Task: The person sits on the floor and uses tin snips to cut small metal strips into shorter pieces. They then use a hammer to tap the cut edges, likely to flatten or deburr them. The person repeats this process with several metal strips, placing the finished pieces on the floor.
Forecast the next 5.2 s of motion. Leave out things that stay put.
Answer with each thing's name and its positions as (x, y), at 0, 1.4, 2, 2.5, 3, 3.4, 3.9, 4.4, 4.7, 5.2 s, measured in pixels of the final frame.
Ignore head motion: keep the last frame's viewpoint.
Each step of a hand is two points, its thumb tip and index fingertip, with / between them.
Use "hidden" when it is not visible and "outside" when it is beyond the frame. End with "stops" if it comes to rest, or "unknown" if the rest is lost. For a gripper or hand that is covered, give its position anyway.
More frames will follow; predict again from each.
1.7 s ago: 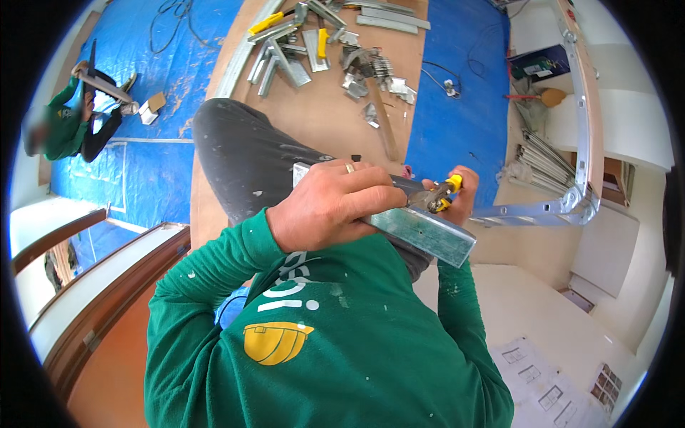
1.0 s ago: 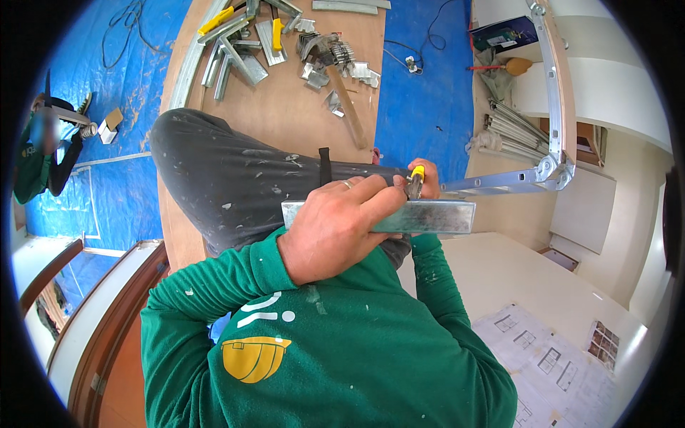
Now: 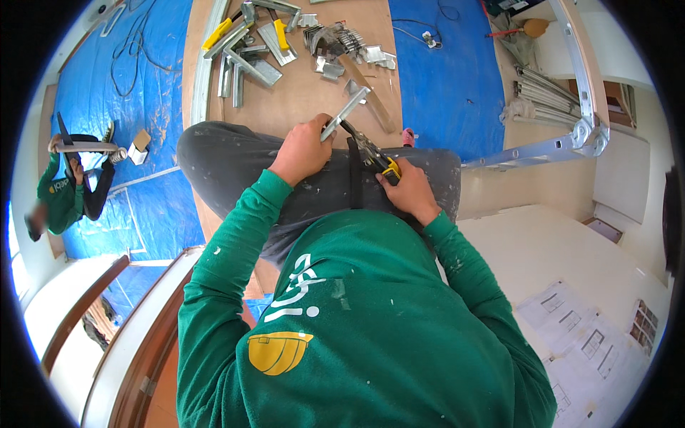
short galvanized metal channel strip: (332, 126) (343, 102) (348, 102) (352, 101) stops
yellow-handled tin snips: (375, 157) (385, 138) (387, 138) (388, 131) stops
left hand: (330, 132)/(326, 126) (348, 114)/(346, 118) (350, 110)/(348, 113) (352, 111)/(352, 113) (355, 113)/(356, 113) stops
right hand: (379, 176)/(394, 168) (385, 162)/(399, 173) (384, 162)/(403, 153) (393, 157)/(404, 149) (396, 159)/(402, 143) (397, 156)/(404, 138) (398, 157)/(405, 139) (397, 160)/(407, 142) (395, 165)/(411, 158) (390, 156)/(412, 165)

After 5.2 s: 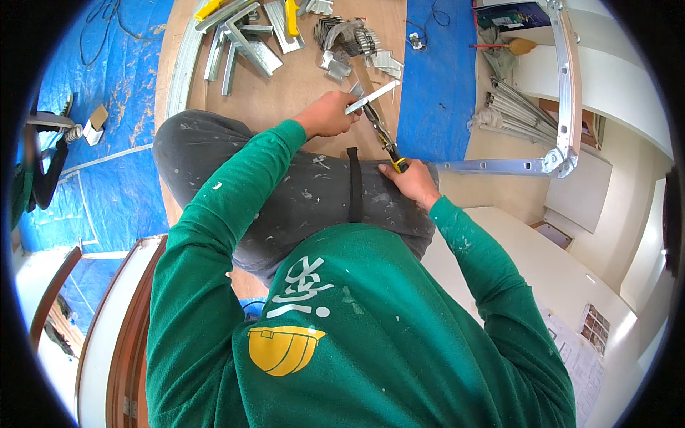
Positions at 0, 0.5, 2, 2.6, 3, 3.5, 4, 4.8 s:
short galvanized metal channel strip: (356, 106) (347, 106) (346, 106) (329, 66) (321, 49) (323, 49) (324, 55) (414, 152)
yellow-handled tin snips: (385, 140) (379, 139) (380, 137) (386, 134) (336, 113) stops
left hand: (358, 116)/(355, 116) (349, 118)/(347, 118) (350, 113)/(349, 111) (340, 76)/(338, 72) (340, 58)/(341, 52) (343, 57)/(352, 47) (345, 62)/(354, 53) (415, 148)/(411, 153)
right hand: (381, 166)/(399, 176) (374, 164)/(387, 168) (372, 159)/(386, 164) (377, 161)/(394, 149) (330, 136)/(358, 114) (312, 131)/(345, 98) (315, 136)/(344, 102) (452, 118)/(440, 83)

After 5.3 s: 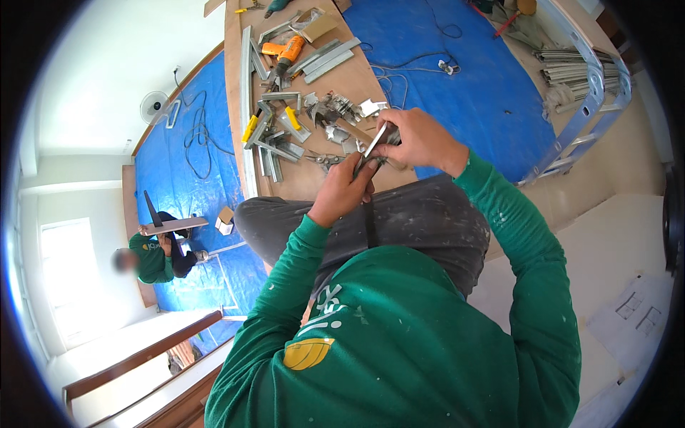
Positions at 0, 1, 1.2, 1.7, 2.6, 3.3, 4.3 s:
short galvanized metal channel strip: (368, 153) (375, 141) (375, 141) (374, 171) (383, 196) (377, 228) (365, 232)
left hand: (372, 161)/(369, 176) (379, 143)/(370, 152) (379, 141)/(371, 149) (383, 150)/(383, 164) (399, 179)/(406, 185) (396, 218)/(394, 230) (388, 224)/(395, 220)
right hand: (374, 154)/(381, 131) (382, 134)/(397, 121) (384, 133)/(396, 122) (384, 146)/(390, 124) (404, 85)/(362, 135) (354, 156)/(351, 189) (340, 182)/(340, 198)

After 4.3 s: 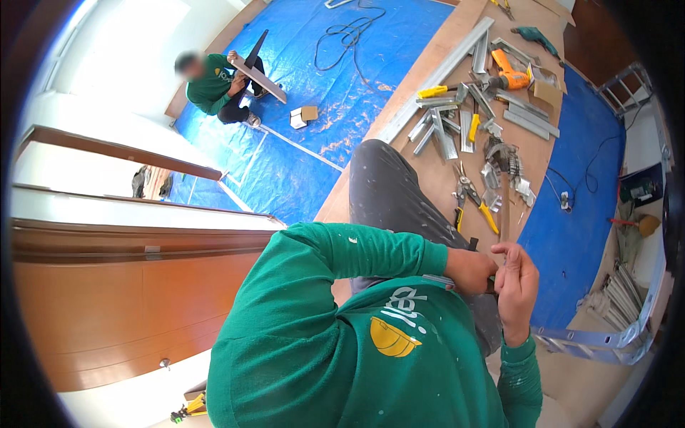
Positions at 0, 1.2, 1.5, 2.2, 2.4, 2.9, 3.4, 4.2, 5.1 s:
short galvanized metal channel strip: (471, 282) (507, 201) (507, 223) (491, 276) (482, 290) (486, 311) (491, 308) (493, 310) (515, 237)
left hand: (482, 289)/(484, 289) (489, 209)/(500, 187) (485, 233)/(496, 208) (467, 286)/(483, 269) (461, 299)/(476, 284) (469, 310)/(495, 298) (476, 317)/(493, 307) (478, 319)/(496, 306) (501, 254)/(508, 224)
right hand: (514, 246)/(493, 249) (535, 242)/(534, 184) (496, 239)/(513, 201) (470, 299)/(493, 266) (461, 307)/(489, 266) (467, 336)/(475, 299) (477, 318)/(481, 297) (479, 312)/(484, 295) (502, 265)/(520, 237)

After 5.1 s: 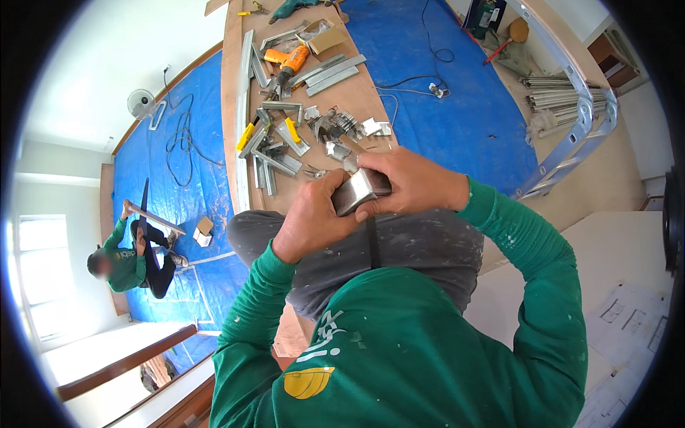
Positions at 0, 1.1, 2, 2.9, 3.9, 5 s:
short galvanized metal channel strip: (360, 189) (375, 244) (383, 293) (359, 230) (354, 207) (333, 214)
left hand: (364, 213)/(349, 185) (368, 265)/(382, 235) (374, 307)/(395, 283) (366, 256)/(361, 254) (370, 217)/(367, 214) (337, 208)/(352, 198)
right hand: (362, 225)/(368, 183) (369, 277)/(362, 214) (366, 301)/(365, 290) (365, 175)/(341, 182) (371, 201)/(376, 181) (369, 198)/(370, 185)

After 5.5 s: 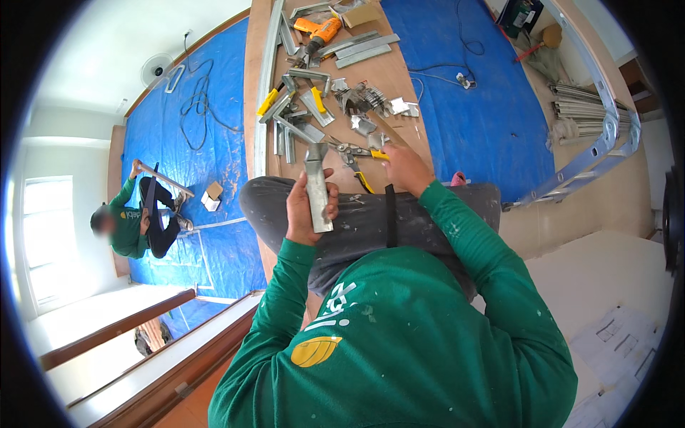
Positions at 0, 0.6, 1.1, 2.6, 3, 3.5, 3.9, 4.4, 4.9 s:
short galvanized metal channel strip: (317, 185) (304, 179) (331, 164) (333, 155) (342, 153) (334, 157) (336, 162) (329, 158) (327, 162)
claw hammer with wooden handle: (378, 121) (374, 122) (370, 140) (345, 171) (348, 175) (346, 179) (349, 179) (360, 186) (369, 200)
left hand: (304, 173)/(331, 170) (297, 170)/(313, 168) (342, 161)/(338, 161) (336, 155)/(331, 151) (346, 160)/(341, 155) (337, 163)/(333, 155) (342, 168)/(338, 164) (335, 164)/(329, 159) (341, 171)/(335, 170)
right hand: (383, 163)/(385, 154) (389, 135)/(395, 122) (401, 151)/(410, 153) (389, 174)/(396, 179) (388, 174)/(397, 176) (388, 179)/(398, 183) (390, 178)/(397, 184) (402, 184)/(400, 178) (419, 197)/(416, 196)

